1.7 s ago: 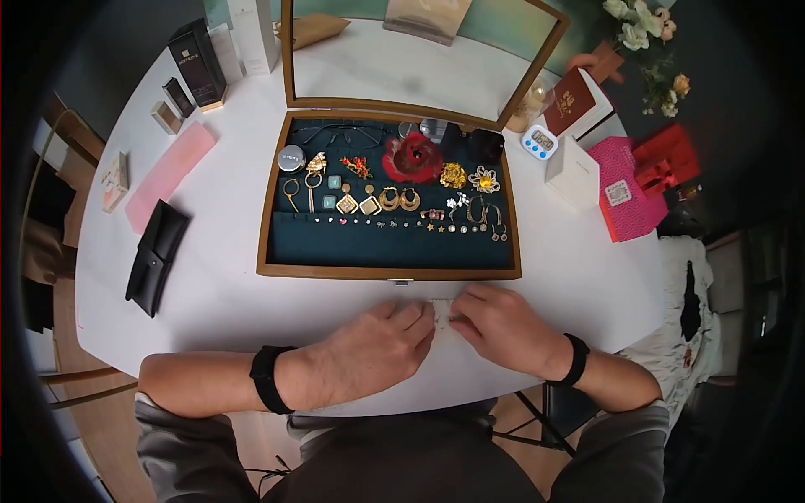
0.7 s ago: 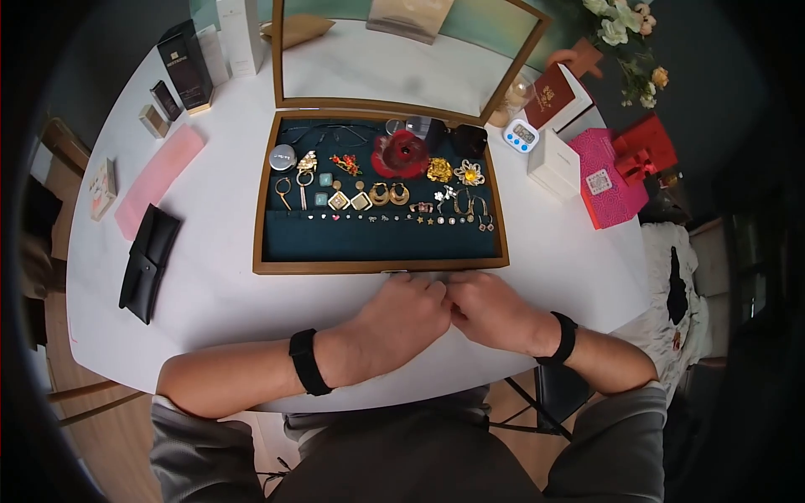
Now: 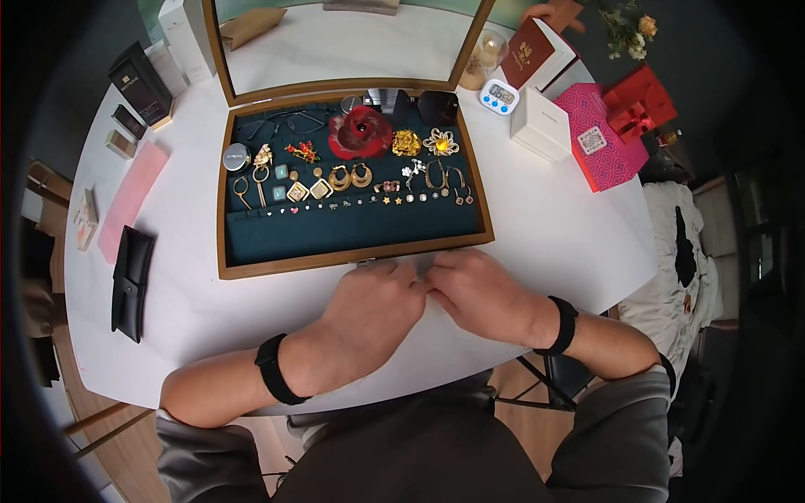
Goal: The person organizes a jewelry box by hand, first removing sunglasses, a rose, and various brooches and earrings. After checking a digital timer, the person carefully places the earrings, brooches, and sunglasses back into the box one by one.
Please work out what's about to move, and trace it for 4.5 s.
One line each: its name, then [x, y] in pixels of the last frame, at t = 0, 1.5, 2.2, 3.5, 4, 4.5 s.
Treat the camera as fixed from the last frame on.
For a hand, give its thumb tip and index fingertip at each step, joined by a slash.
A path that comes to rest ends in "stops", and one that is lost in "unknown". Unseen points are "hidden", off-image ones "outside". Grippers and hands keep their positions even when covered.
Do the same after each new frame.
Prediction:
small stud earring: hidden hidden [373, 195] hidden hidden [256, 218]
left hand: [386, 308]/[398, 305] [410, 304]/[408, 299] [336, 206]/[335, 197] [187, 134]/[188, 130] [188, 135]/[190, 131] [215, 142]/[212, 145]
right hand: [436, 294]/[437, 291] [434, 299]/[433, 295] [369, 209]/[370, 198] [264, 208]/[270, 216] [269, 209]/[271, 214] [236, 150]/[239, 143]

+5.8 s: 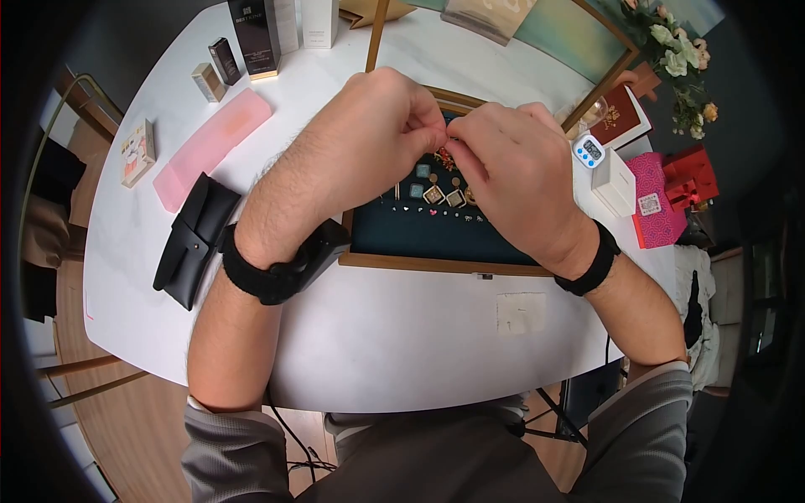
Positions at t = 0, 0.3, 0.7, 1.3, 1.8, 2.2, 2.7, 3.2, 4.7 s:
small stud earring: hidden [450, 136] [481, 141] [532, 206] [529, 240] [501, 184] [392, 196] hidden [382, 207]
left hand: [433, 136]/[425, 138] [434, 135]/[427, 138] [473, 155]/[468, 150] [516, 218]/[512, 213] [509, 239]/[515, 234] [413, 143]/[412, 142] [365, 106]/[357, 105] [361, 111]/[361, 105] [391, 132]/[386, 129]
right hand: [457, 143]/[466, 144] [458, 141]/[467, 143] [484, 149]/[489, 141] [543, 214]/[546, 211] [540, 248]/[542, 239] [514, 189]/[515, 186] [403, 179]/[404, 186] [393, 201]/[392, 206] [534, 265]/[536, 266]

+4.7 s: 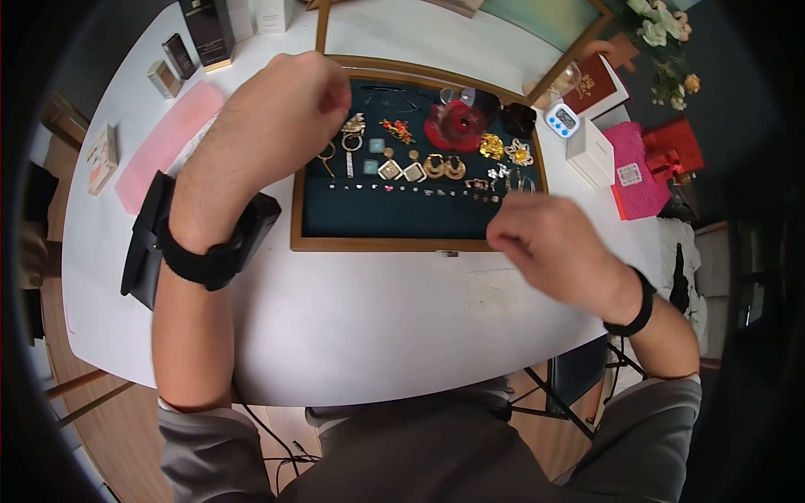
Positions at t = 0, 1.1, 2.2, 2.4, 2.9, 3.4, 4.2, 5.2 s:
small stud earring: hidden hidden [439, 95] [421, 90] [416, 74] [417, 76] hidden hidden
left hand: [335, 107]/[331, 104] [334, 113]/[334, 109] [420, 121]/[421, 105] [424, 114]/[423, 90] [404, 93]/[400, 80] [405, 92]/[394, 84] [290, 85]/[307, 65] [293, 93]/[313, 75]
right hand: [503, 240]/[504, 241] [493, 305]/[495, 302] [460, 93]/[452, 86] [428, 94]/[423, 86] [424, 85]/[419, 79] [425, 80]/[420, 71] [338, 164]/[344, 166] [324, 168]/[325, 166]

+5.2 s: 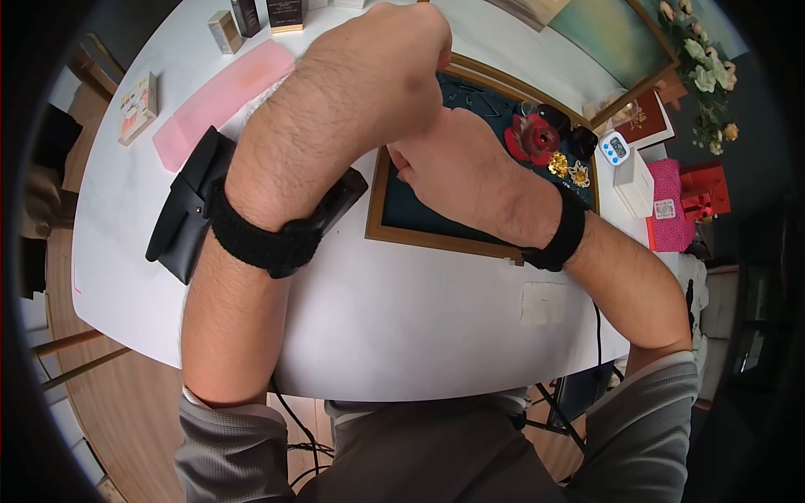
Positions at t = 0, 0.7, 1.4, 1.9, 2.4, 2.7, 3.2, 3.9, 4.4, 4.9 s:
tiny earring: hidden hidden hidden hidden hidden hidden [580, 320] hidden hidden [554, 189]
left hand: [408, 73]/[425, 60] [407, 65]/[418, 57] [441, 101]/[447, 90] [513, 280]/[531, 269] [508, 334]/[529, 314] [507, 333]/[527, 311] [563, 324]/[580, 305] [556, 293]/[560, 295] [498, 333]/[517, 309] [490, 340]/[520, 308]
right hand: [413, 157]/[413, 155] [431, 149]/[448, 138] [579, 283]/[582, 282] [556, 306]/[553, 303] [551, 307]/[550, 302] [553, 308]/[552, 301] [583, 322]/[592, 319] [609, 279]/[614, 277] [568, 176]/[567, 175] [558, 181]/[556, 184]

